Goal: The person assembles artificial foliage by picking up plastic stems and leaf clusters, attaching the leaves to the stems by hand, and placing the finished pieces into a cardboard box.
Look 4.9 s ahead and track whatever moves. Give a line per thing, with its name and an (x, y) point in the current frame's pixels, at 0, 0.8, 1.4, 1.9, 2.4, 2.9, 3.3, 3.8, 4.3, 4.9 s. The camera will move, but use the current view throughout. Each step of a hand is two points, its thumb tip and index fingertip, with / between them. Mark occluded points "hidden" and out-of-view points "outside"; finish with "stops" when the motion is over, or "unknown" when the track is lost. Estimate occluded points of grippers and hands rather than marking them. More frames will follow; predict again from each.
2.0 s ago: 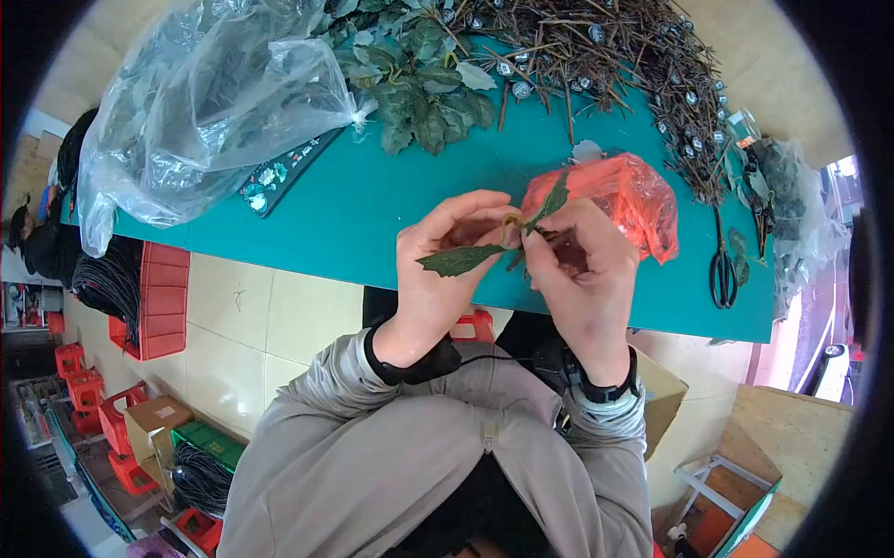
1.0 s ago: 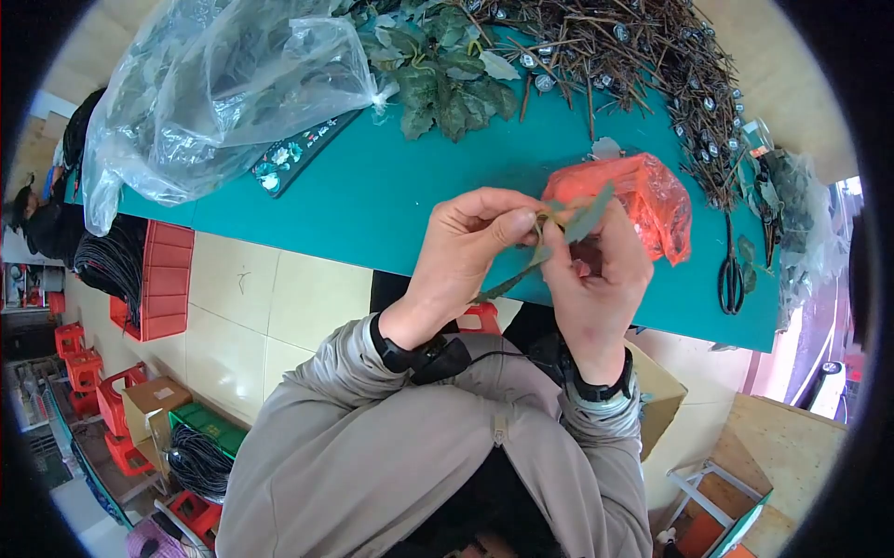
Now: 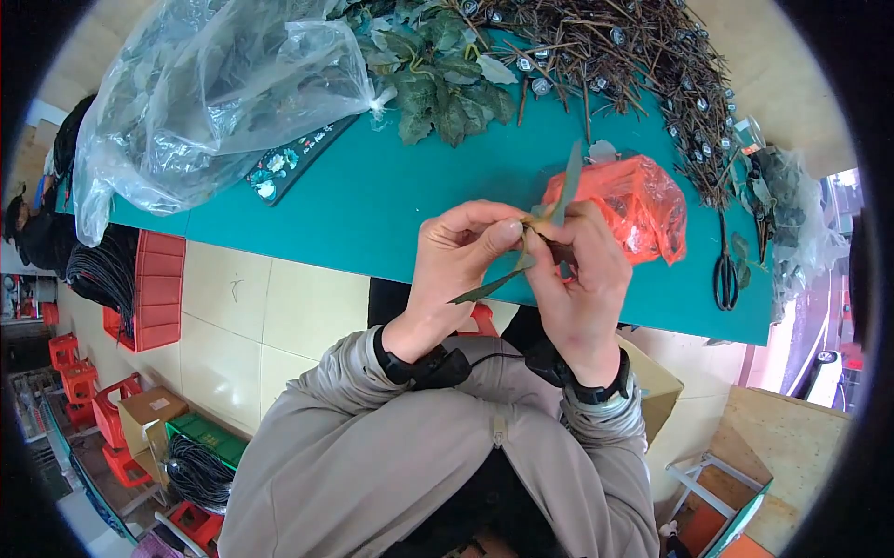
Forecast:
green leaf sprig on brown stem: (532, 230) (534, 226) (561, 217) (536, 178) (592, 207) (733, 364) (644, 402) hidden hidden hidden
green three-leaf cluster: hidden hidden hidden hidden hidden hidden hidden (420, 87) (469, 103) (550, 163)
brown plastic stem with tag: hidden hidden hidden hidden hidden hidden hidden hidden (699, 161) (719, 197)
left hand: (514, 225)/(522, 218) (512, 224)/(522, 214) (524, 237)/(532, 215) (501, 184)/(509, 182) (569, 223)/(575, 214) (431, 56)/(416, 52) (418, 61)/(393, 63) (403, 50)/(388, 51) (459, 99)/(445, 57) (543, 166)/(545, 127)
right hand: (531, 235)/(541, 230) (537, 234)/(545, 226) (568, 226)/(578, 218) (574, 253)/(586, 226) (563, 294)/(562, 292) (700, 367)/(690, 371) (642, 426)/(643, 429) (731, 190)/(730, 179) (705, 171)/(704, 172) (714, 207)/(709, 204)

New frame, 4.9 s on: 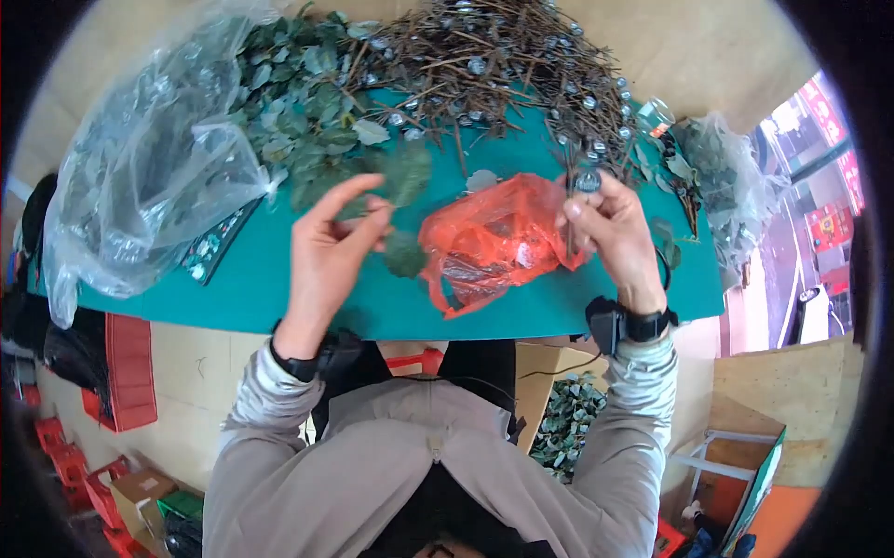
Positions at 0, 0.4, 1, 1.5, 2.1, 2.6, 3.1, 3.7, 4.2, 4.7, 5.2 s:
green three-leaf cluster: (387, 212) (414, 287) (428, 317) (420, 317) (359, 241) (351, 242) (338, 255) (336, 261) (335, 259) (334, 240) (336, 251)
brown plastic stem with tag: (573, 188) (485, 246) (491, 298) (483, 287) (449, 348) (381, 324) (553, 300) (522, 268) (525, 267) (519, 278) (363, 306)
left hand: (381, 216)/(377, 182) (433, 296)/(432, 284) (451, 338)/(437, 341) (444, 335)/(434, 339) (370, 254)/(359, 199) (355, 255)/(301, 192) (333, 258)/(302, 209) (325, 263)/(307, 229) (317, 259)/(310, 239) (314, 258)/(315, 251) (320, 267)/(319, 255)
right hand: (570, 200)/(565, 200) (473, 270)/(473, 269) (478, 316)/(456, 249) (492, 282)/(488, 268) (480, 315)/(485, 308) (393, 306)/(395, 302) (557, 270)/(559, 272) (515, 239)/(520, 241) (516, 243)/(519, 246) (508, 256)/(512, 260) (372, 287)/(370, 281)

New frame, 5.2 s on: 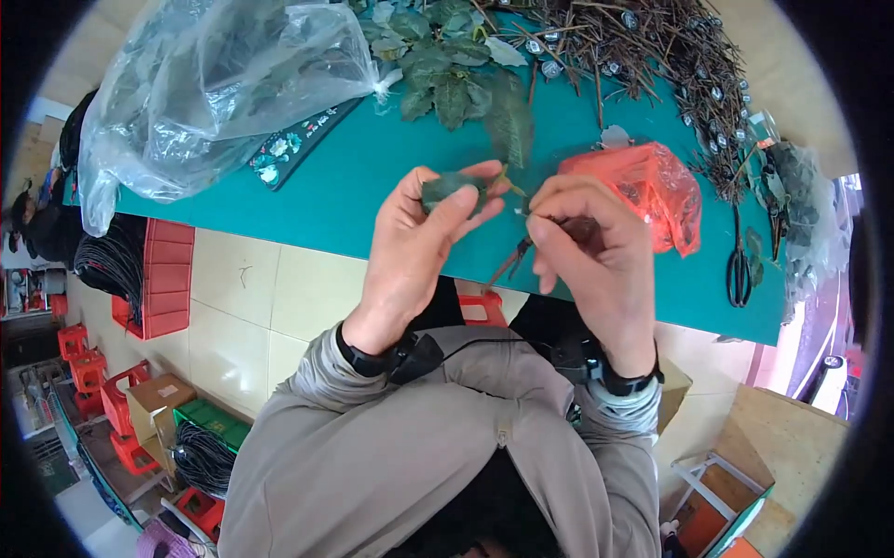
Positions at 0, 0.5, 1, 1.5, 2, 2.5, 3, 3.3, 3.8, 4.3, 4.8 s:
green three-leaf cluster: (500, 174) (505, 194) (473, 172) (462, 182) (475, 190) (494, 227) (499, 231) (505, 232) (506, 251) (504, 267) (516, 256)
brown plastic stem with tag: (521, 250) (510, 234) (520, 251) (560, 286) (537, 283) (496, 265) (504, 257) (510, 254) (505, 262) (487, 283) (485, 278)
left hand: (466, 189)/(465, 174) (477, 212)/(457, 211) (427, 163)/(430, 147) (344, 165)/(333, 150) (447, 189)/(432, 168) (485, 250)/(465, 253) (489, 256)/(470, 253) (495, 261)/(477, 259) (484, 224)/(484, 212) (489, 248)/(493, 240) (488, 242)/(492, 237)
right hand: (537, 229)/(538, 222) (530, 209)/(532, 203) (544, 220)/(544, 220) (594, 259)/(594, 253) (559, 257)/(560, 254) (518, 238)/(520, 230) (519, 235)/(524, 229) (520, 235)/(529, 237) (520, 245)/(532, 247) (510, 265)/(515, 259) (510, 251)/(512, 240)

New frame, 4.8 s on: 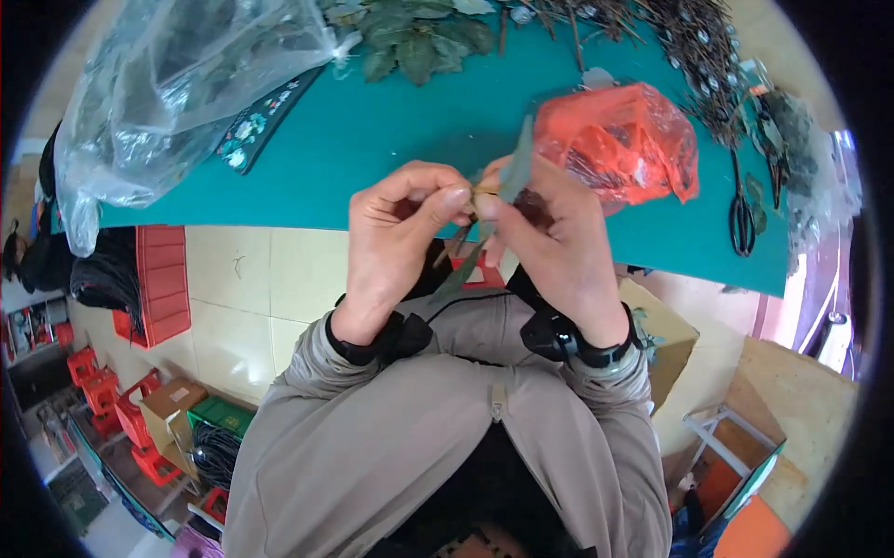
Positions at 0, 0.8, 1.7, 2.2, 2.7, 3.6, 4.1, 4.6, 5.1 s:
green three-leaf cluster: (486, 202) (515, 190) (378, 111) (342, 91) (423, 94) (647, 356) hidden hidden hidden
brown plastic stem with tag: (462, 234) (477, 226) (437, 161) (424, 152) (438, 164) (633, 369) hidden hidden hidden
left hand: (461, 194)/(466, 189) (478, 191)/(479, 185) (401, 160)/(413, 137) (349, 130)/(368, 108) (352, 158)/(357, 116) (573, 75)/(553, 33) (602, 66)/(571, 28) (436, 38)/(420, 11) outside
right hand: (488, 201)/(488, 189) (501, 203)/(505, 187) (457, 147)/(466, 114) (438, 207)/(434, 192) (477, 236)/(475, 230) (625, 370)/(627, 370) (786, 227)/(785, 214) (747, 128)/(741, 117) (767, 128)/(766, 125)

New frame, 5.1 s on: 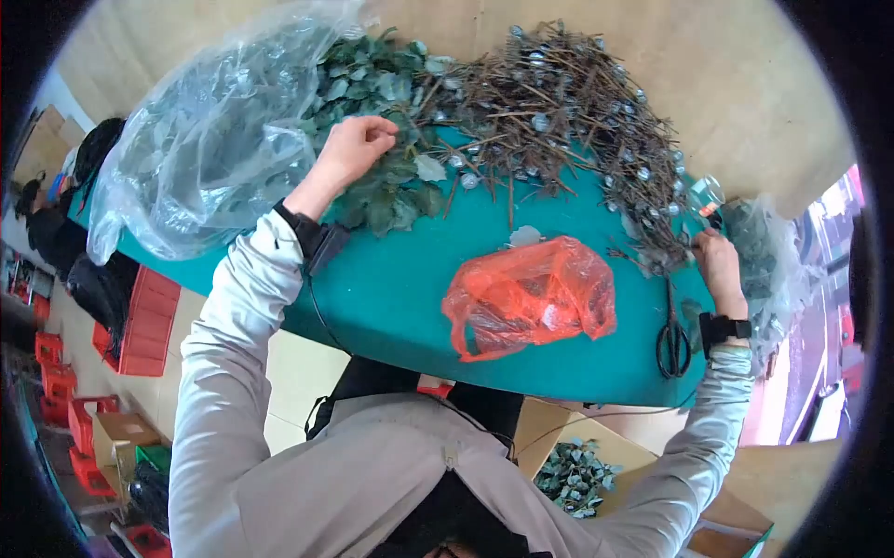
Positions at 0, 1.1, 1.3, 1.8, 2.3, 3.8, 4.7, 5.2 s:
green three-leaf cluster: hidden (392, 146) (392, 142) (377, 133) (330, 110) (383, 228) (397, 222) (383, 234)
brown plastic stem with tag: (690, 246) (707, 248) (691, 263) (581, 324) (566, 320) (577, 325) (574, 324) (588, 325)
left hand: (386, 141)/(387, 131) (395, 117)/(395, 110) (384, 114)/(386, 105) (372, 106)/(375, 97) (335, 95)/(343, 86) (389, 234)/(392, 227) (375, 216)/(390, 204) (354, 226)/(376, 211)
right hand: (695, 249)/(695, 245) (705, 253)/(698, 259) (690, 271)/(676, 275) (586, 340)/(587, 333) (576, 334)/(577, 327) (583, 340)/(580, 334) (588, 342)/(588, 335) (592, 340)/(588, 331)

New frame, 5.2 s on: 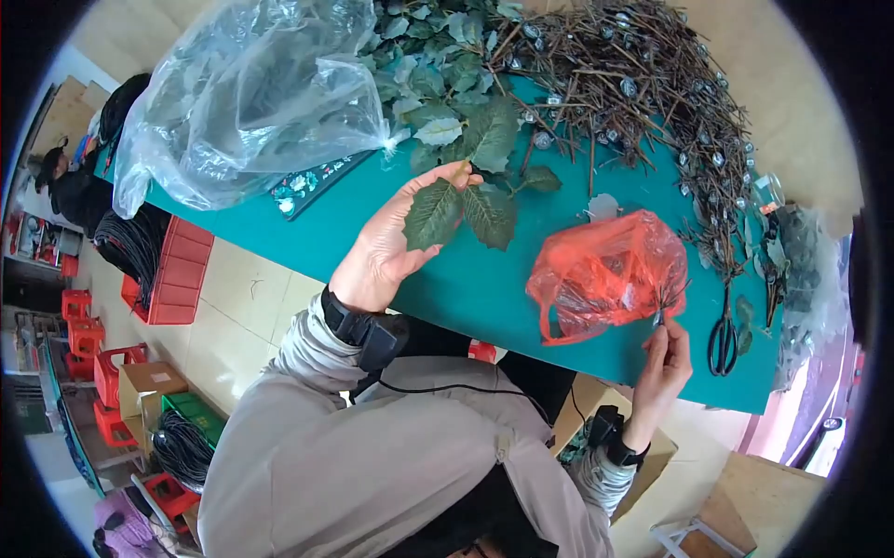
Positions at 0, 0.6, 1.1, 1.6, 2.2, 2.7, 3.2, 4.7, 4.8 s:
green three-leaf cluster: (468, 188) (394, 241) (399, 238) (454, 266) (506, 270) (513, 271) (515, 275) (509, 283) (501, 285)
brown plastic stem with tag: (661, 312) (628, 323) (519, 305) (513, 318) (541, 308) (534, 309) (529, 316) (560, 314) (557, 312)
left hand: (434, 176)/(460, 161) (358, 233)/(370, 222) (368, 250)/(358, 242) (433, 283)/(419, 288) (482, 299)/(462, 304) (489, 299)/(470, 308) (490, 295)/(471, 306) (515, 279)/(505, 281) (515, 274)/(510, 276)
right hand: (663, 329)/(660, 319) (632, 337)/(628, 325) (531, 321)/(524, 309) (522, 340)/(518, 325) (548, 323)/(545, 312) (545, 325)/(545, 314) (540, 332)/(538, 317) (570, 343)/(572, 323) (564, 334)/(568, 316)

